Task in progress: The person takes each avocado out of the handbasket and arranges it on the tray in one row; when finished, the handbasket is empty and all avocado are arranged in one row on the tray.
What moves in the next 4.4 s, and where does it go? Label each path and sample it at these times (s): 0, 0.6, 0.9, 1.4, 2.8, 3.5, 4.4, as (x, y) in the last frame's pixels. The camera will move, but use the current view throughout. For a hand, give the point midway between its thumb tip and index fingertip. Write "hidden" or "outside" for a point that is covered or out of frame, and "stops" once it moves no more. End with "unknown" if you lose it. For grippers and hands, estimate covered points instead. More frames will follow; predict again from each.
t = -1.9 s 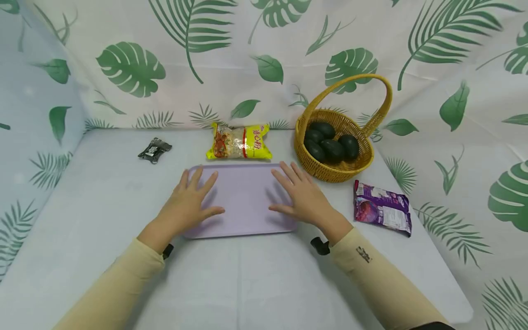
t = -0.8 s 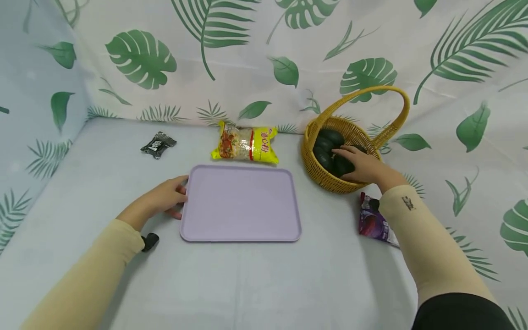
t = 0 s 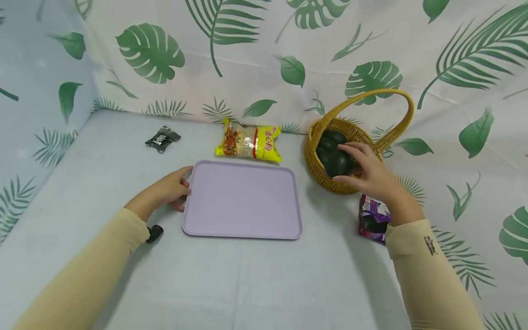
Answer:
dark green avocado: (339, 164) (216, 213) (194, 216) stops
right hand: (343, 163) (220, 211) (196, 215) (194, 214) (325, 153) (360, 155) (356, 161)

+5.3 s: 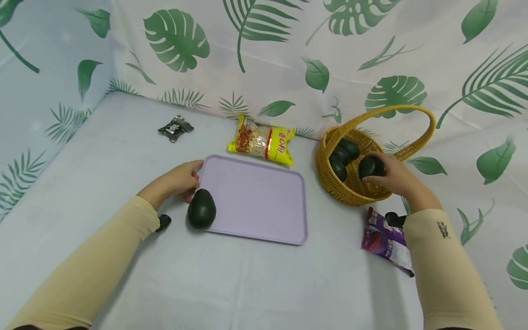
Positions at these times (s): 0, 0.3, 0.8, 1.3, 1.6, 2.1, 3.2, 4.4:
dark green avocado: (371, 169) (372, 170) (342, 184) (256, 217) (238, 214) (228, 213) stops
right hand: (372, 166) (375, 168) (347, 185) (263, 217) (242, 217) (232, 215) (254, 207) (350, 164)

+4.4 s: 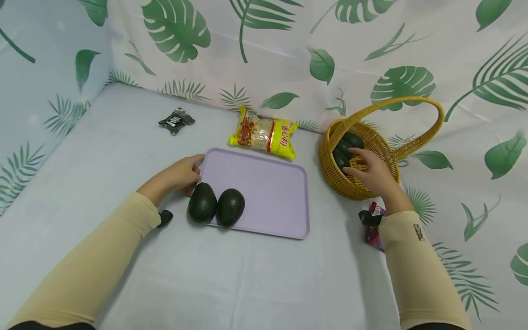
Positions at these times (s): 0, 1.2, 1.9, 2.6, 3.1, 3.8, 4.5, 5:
dark green avocado: (341, 160) (342, 162) (344, 165) (352, 167) (358, 166) (294, 199) (259, 213) (258, 212)
right hand: (354, 158) (349, 164) (352, 166) (360, 166) (365, 163) (304, 199) (266, 214) (265, 213)

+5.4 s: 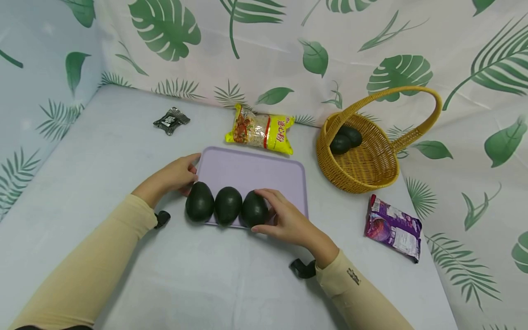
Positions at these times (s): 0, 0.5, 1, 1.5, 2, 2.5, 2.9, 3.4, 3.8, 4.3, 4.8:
dark green avocado: (340, 144) (340, 144) (340, 144) (340, 144) (338, 144) (339, 148) (339, 150) (340, 150) (347, 144) (355, 150) (329, 173)
right hand: (263, 210) (274, 203) (335, 166) (368, 129) (345, 142) (345, 149) (342, 151) (343, 151) (351, 143) (361, 146) (338, 174)

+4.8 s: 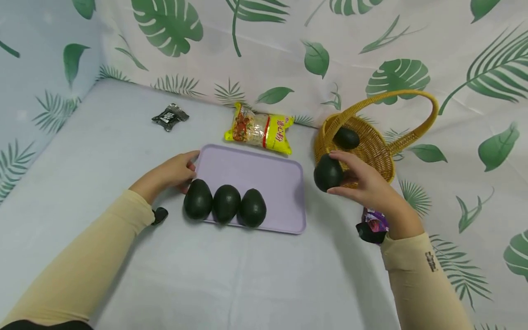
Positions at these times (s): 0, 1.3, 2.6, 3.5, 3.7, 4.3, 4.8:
dark green avocado: (328, 173) (279, 212) stops
right hand: (338, 174) (287, 212) (310, 196) (363, 130) (360, 128) (349, 139) (350, 142)

